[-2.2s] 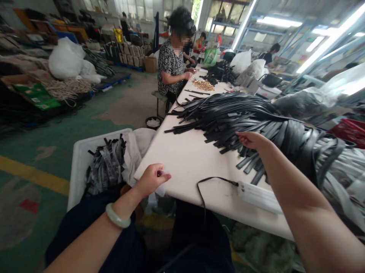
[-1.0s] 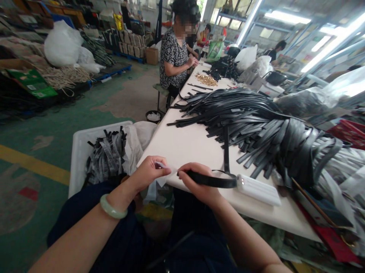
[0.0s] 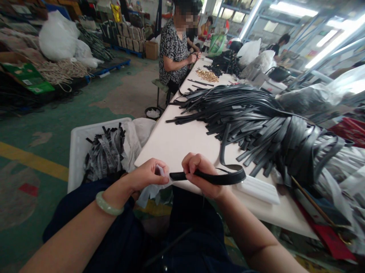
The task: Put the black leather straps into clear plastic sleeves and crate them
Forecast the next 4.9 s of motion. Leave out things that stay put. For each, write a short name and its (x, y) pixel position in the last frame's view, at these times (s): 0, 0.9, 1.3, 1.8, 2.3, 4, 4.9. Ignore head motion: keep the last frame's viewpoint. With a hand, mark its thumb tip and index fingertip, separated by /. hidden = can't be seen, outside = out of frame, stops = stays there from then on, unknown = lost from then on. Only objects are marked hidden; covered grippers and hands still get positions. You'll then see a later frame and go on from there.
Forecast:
black leather strap: (238, 171) (207, 149) (203, 156) (196, 173) (165, 192) (157, 200) (100, 170)
clear plastic sleeve: (147, 193) (148, 191) (150, 194) (153, 191) (155, 197) (157, 200) (100, 170)
left hand: (172, 183)/(163, 182) (176, 177)/(168, 183) (172, 178)/(167, 183) (170, 182)/(164, 185) (182, 193)/(173, 199) (170, 221)/(172, 222) unknown
right hand: (188, 175)/(194, 176) (193, 157)/(181, 153) (186, 160)/(175, 157) (183, 170)/(174, 162) (194, 186)/(183, 172) (167, 227)/(170, 217) (93, 152)/(98, 154)

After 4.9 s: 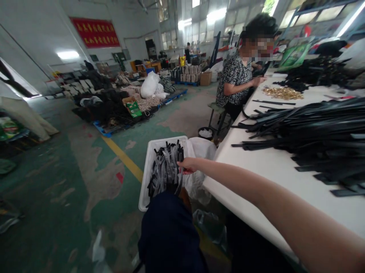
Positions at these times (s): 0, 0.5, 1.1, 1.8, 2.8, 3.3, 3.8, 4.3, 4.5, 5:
black leather strap: (168, 174) (164, 169) (176, 162) (176, 162) hidden hidden hidden hidden hidden hidden
clear plastic sleeve: (168, 174) (164, 169) (176, 162) (176, 162) hidden hidden hidden hidden hidden hidden
black leather strap: hidden hidden hidden hidden hidden hidden outside (357, 200) (345, 197) (358, 199)
clear plastic sleeve: hidden (148, 190) (246, 249) (303, 237) (288, 210) (263, 204) (241, 209) (249, 223) (245, 223) (240, 220)
right hand: (175, 160)/(177, 163) (178, 163)/(180, 163) outside (295, 221)/(296, 233) outside unknown

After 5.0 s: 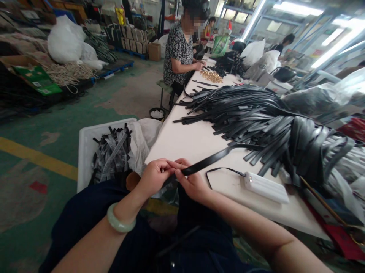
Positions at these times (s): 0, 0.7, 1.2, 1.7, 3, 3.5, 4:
black leather strap: (229, 148) (223, 161) (238, 165) (232, 162) (172, 192) (174, 188) (162, 203)
clear plastic sleeve: (168, 190) (170, 194) (173, 194) (169, 194) (168, 197) (174, 188) (162, 203)
left hand: (175, 169)/(174, 176) (181, 175)/(178, 182) (181, 176)/(179, 181) (188, 180)/(184, 178) (188, 173)/(186, 174) (186, 180)/(189, 172) (186, 192)/(183, 195)
right hand: (178, 167)/(171, 159) (200, 160)/(187, 157) (211, 160)/(192, 159) (217, 152)/(207, 153) (189, 174)/(185, 161) (224, 145)/(210, 150) (198, 174)/(196, 171)

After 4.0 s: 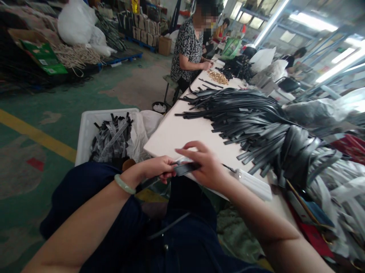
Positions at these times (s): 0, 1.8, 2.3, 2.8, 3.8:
black leather strap: hidden hidden (255, 152) (255, 148) (220, 136)
left hand: (179, 174)/(176, 176) (97, 154)/(99, 157) (178, 146)/(176, 148) (163, 140)/(162, 139) (146, 205)/(142, 206)
right hand: (192, 155)/(191, 155) (175, 138)/(175, 135) (245, 156)/(244, 154) (244, 146)/(248, 145) (140, 148)/(148, 147)

